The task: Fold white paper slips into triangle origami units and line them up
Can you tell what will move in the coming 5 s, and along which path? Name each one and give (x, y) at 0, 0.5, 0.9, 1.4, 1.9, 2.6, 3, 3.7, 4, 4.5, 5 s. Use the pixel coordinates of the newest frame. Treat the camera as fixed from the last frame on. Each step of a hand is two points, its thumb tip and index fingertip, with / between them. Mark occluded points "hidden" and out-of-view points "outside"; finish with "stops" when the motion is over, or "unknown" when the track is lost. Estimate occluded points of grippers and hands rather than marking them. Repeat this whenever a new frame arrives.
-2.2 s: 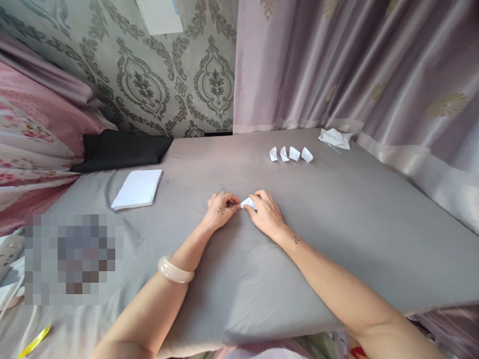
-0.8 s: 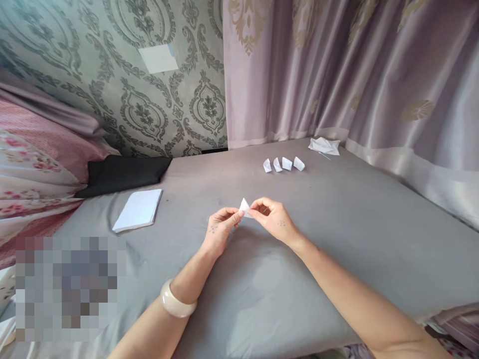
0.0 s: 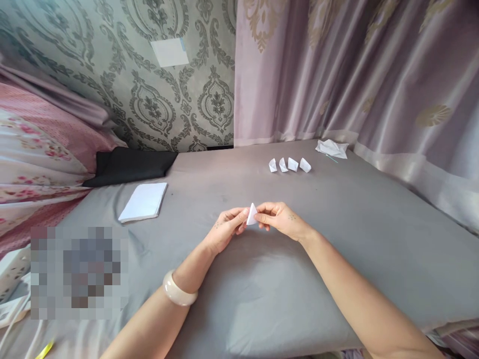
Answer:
folded white paper origami unit: (252, 214) (254, 229) (250, 210) (249, 208) (249, 215) (252, 215) (254, 217) (251, 213) (250, 211) (252, 216) (252, 221)
left hand: (248, 210)/(254, 215) (254, 230)/(254, 236) (252, 219)/(251, 217) (248, 212)/(242, 204) (248, 211)/(247, 212) (250, 212)/(248, 219) (253, 214)/(249, 228) (251, 211)/(248, 226) (250, 211)/(248, 225) (251, 217)/(253, 215) (253, 216)/(251, 219)
right hand: (255, 217)/(251, 218) (259, 227)/(256, 231) (254, 215)/(254, 218) (251, 212)/(252, 207) (252, 212)/(249, 212) (252, 210)/(250, 211) (252, 210)/(250, 214) (250, 214)/(250, 213) (249, 217)/(251, 216) (255, 210)/(256, 213) (252, 214)/(249, 217)

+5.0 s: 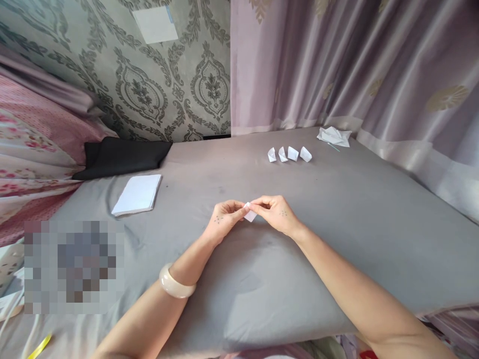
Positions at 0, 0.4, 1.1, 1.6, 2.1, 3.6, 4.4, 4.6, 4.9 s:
left hand: (251, 207)/(249, 210) (253, 210)/(251, 211) (250, 212)/(247, 209) (248, 215)/(246, 209) (248, 218)/(244, 216) (243, 213)/(244, 215) (243, 207)/(242, 199) (246, 210)/(244, 204) (247, 209)/(244, 207)

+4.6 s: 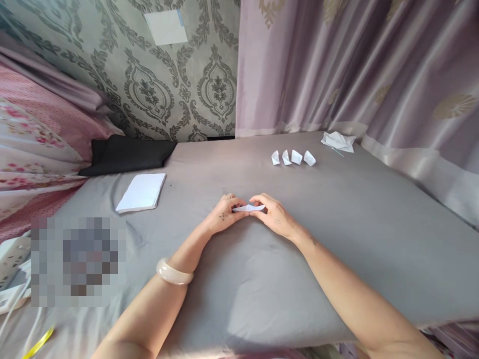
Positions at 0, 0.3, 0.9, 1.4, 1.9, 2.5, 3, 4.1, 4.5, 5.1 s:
left hand: (249, 212)/(247, 206) (250, 211)/(247, 209) (250, 204)/(249, 208) (250, 202)/(246, 212) (244, 193)/(245, 215) (251, 200)/(247, 216) (245, 198)/(242, 215) (247, 198)/(248, 194) (248, 204)/(253, 198) (248, 207)/(249, 215)
right hand: (251, 212)/(249, 204) (251, 212)/(250, 209) (252, 208)/(253, 213) (249, 209)/(250, 214) (250, 215)/(252, 219) (248, 214)/(248, 220) (246, 222)/(246, 224) (250, 207)/(246, 209) (254, 208)/(249, 211) (251, 207)/(249, 214)

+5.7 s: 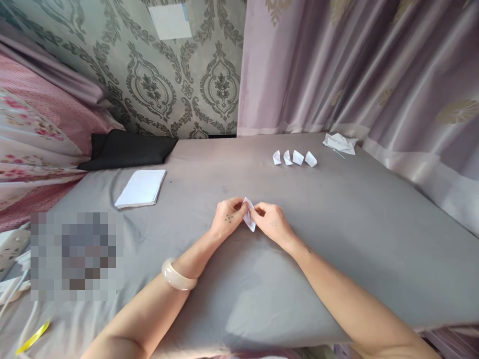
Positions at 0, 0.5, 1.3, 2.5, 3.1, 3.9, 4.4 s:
folded white paper origami unit: (249, 214) (245, 207) (247, 208) (240, 201) (240, 202) (241, 201) (247, 180)
left hand: (247, 203)/(251, 208) (239, 198)/(243, 200) (240, 200)/(245, 199) (240, 196)/(242, 201) (240, 206)/(244, 205) (238, 188)/(240, 197) (223, 180)/(231, 186)
right hand: (250, 209)/(248, 215) (245, 215)/(244, 217) (254, 213)/(250, 213) (247, 217)/(242, 216) (247, 217)/(244, 220) (245, 214)/(243, 219) (252, 192)/(250, 194)

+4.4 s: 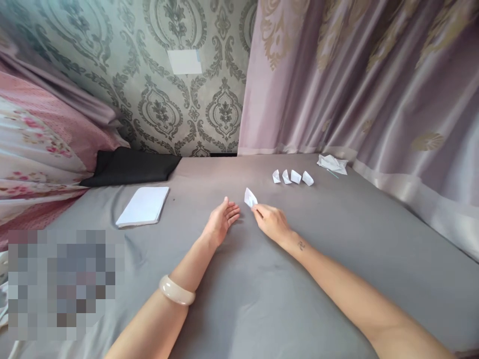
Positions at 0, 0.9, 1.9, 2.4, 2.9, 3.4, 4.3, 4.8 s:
folded white paper origami unit: (250, 198) (264, 176) stops
flat white paper slip: (144, 205) (144, 205) (144, 205) (144, 205) (144, 205) (144, 205) (153, 197) (147, 195)
left hand: (227, 198)/(235, 204) (230, 200)/(235, 205) (205, 203)/(206, 204) (139, 212)/(137, 205) (135, 212)/(134, 206) (142, 208)/(141, 202) (168, 196)/(153, 197) (160, 194)/(145, 198)
right hand: (255, 210)/(253, 213) (267, 182)/(265, 178) (256, 237)/(252, 237) (257, 235)/(251, 236) (258, 235)/(252, 236) (256, 234)/(251, 234) (256, 236)/(252, 238) (255, 237)/(252, 238)

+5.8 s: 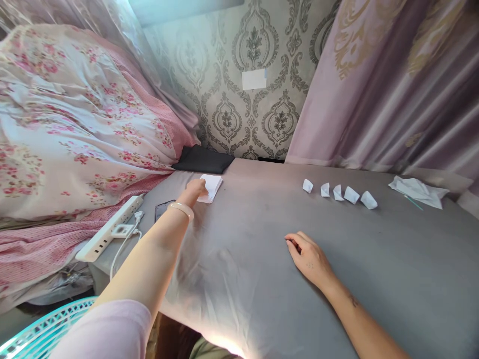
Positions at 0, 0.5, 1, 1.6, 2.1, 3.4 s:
flat white paper slip: (210, 185) (209, 186) (220, 186) (296, 229) (295, 229) (296, 223)
left hand: (205, 195)/(203, 189) (205, 196)/(203, 189) (217, 193)/(215, 192) (280, 211)/(277, 211) (289, 219)/(289, 228) (278, 221)/(285, 221)
right hand: (290, 242)/(285, 242) (291, 242)/(286, 243) (289, 241)/(284, 239) (300, 225)/(298, 222) (299, 230)/(295, 227) (311, 234)/(300, 227)

